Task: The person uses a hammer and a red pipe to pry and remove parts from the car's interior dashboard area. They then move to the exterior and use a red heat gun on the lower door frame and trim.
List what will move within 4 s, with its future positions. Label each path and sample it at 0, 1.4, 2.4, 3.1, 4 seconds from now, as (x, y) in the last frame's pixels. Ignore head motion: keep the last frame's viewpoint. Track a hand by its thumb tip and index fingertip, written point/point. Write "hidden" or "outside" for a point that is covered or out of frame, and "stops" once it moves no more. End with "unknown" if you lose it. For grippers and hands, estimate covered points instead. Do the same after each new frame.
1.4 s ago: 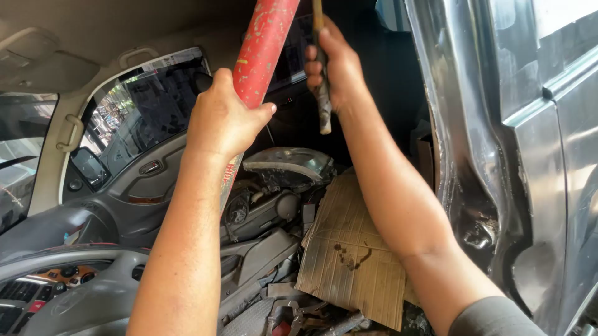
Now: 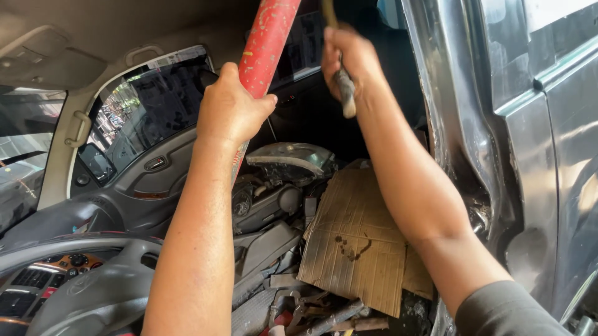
yellow-handled hammer: (334, 33) (352, 52) (375, 60) (376, 71) (352, 53)
left hand: (273, 101)/(240, 83) (278, 102)/(246, 87) (296, 107)/(266, 91) (295, 105)/(267, 89) (284, 111)/(255, 98)
right hand: (330, 32)/(332, 32) (344, 53)/(348, 55) (360, 53)/(370, 31) (368, 70)/(374, 79) (334, 34)/(339, 41)

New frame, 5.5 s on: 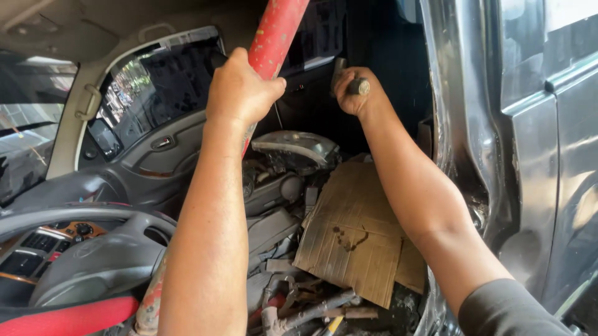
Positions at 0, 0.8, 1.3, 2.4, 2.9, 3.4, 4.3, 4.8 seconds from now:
yellow-handled hammer: (348, 79) (349, 48) (380, 51) (370, 81) (326, 208) outside outside outside
left hand: (279, 82)/(252, 65) (281, 92)/(254, 75) (280, 93)/(254, 77) (292, 105)/(268, 91) (303, 159)/(295, 161) unknown
right hand: (342, 69)/(346, 71) (340, 16)/(344, 24) (374, 4)/(373, 18) (371, 38)/(374, 42) (308, 232)/(315, 204) outside outside outside

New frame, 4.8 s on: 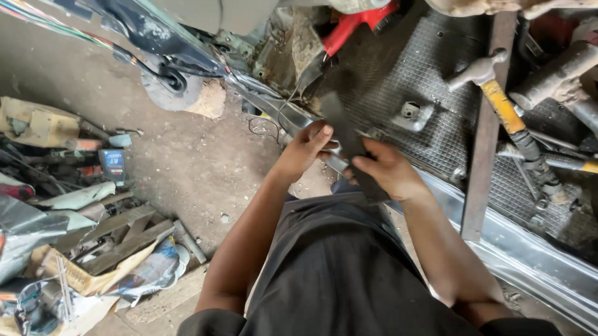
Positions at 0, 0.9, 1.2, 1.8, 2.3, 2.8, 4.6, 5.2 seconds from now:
short flat black metal bar: (353, 147) (324, 12) hidden hidden hidden hidden (282, 13) (288, 5)
left hand: (327, 129)/(330, 126) (277, 14)/outside (279, 11)/outside (289, 12)/outside (268, 22)/(269, 9) (261, 25)/(260, 12) (296, 15)/outside (302, 18)/(295, 22)
right hand: (354, 161)/(343, 149) (315, 21)/(332, 20) (317, 7)/outside outside outside outside unknown

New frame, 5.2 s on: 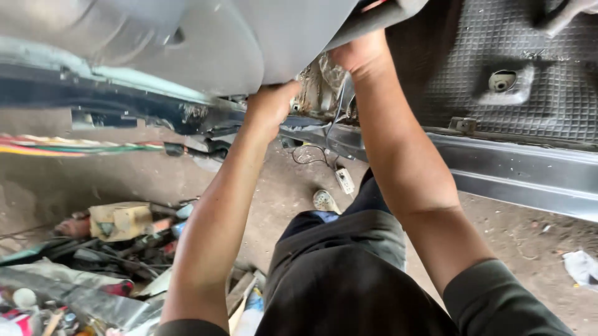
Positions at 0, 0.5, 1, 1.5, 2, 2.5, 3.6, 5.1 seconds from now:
short flat black metal bar: (282, 86) (284, 75) (292, 87) (303, 85) (310, 66) (295, 42) (286, 56) hidden
left hand: (300, 89)/(295, 91) (304, 88)/(298, 95) (311, 96)/(305, 101) (317, 86)/(308, 90) (320, 75)/(331, 76) (310, 68)/(312, 56) (326, 56)/(336, 70) (332, 37)/(330, 31)
right hand: outside outside outside/(321, 0) (343, 13)/(327, 19) (309, 104)/(322, 70) (309, 86)/(318, 65) (321, 72)/(329, 69) (380, 8)/outside

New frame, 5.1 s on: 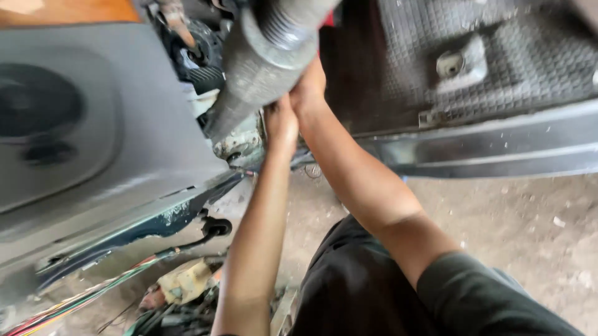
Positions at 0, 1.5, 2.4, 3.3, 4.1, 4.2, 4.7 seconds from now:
short flat black metal bar: hidden hidden (225, 121) (207, 201) (225, 206) (225, 195) (238, 172)
left hand: (278, 83)/(275, 75) (253, 139)/(227, 129) (231, 165)/(223, 162) (207, 215)/(197, 208) (228, 223)/(217, 218) (223, 241)/(209, 238) (251, 192)/(230, 169)
right hand: (310, 34)/(291, 32) (257, 14)/(246, 23) (223, 23)/(219, 48) (201, 181)/(190, 179) (213, 192)/(218, 198) (215, 192)/(216, 194) (233, 172)/(228, 181)

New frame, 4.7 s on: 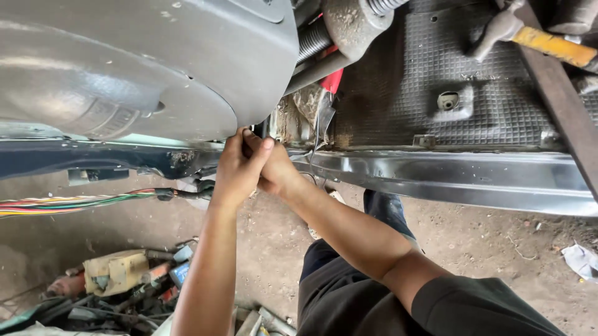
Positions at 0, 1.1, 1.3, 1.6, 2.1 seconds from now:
short flat black metal bar: (256, 131) (263, 125) (272, 121) (273, 100) (270, 93)
left hand: (269, 143)/(251, 125) (277, 118)/(262, 103) (283, 122)/(266, 110) (262, 111)/(258, 108) (281, 98)/(286, 100)
right hand: (248, 134)/(240, 141) (260, 134)/(253, 127) (268, 139)/(260, 131) (274, 117)/(267, 114) (275, 128)/(284, 114)

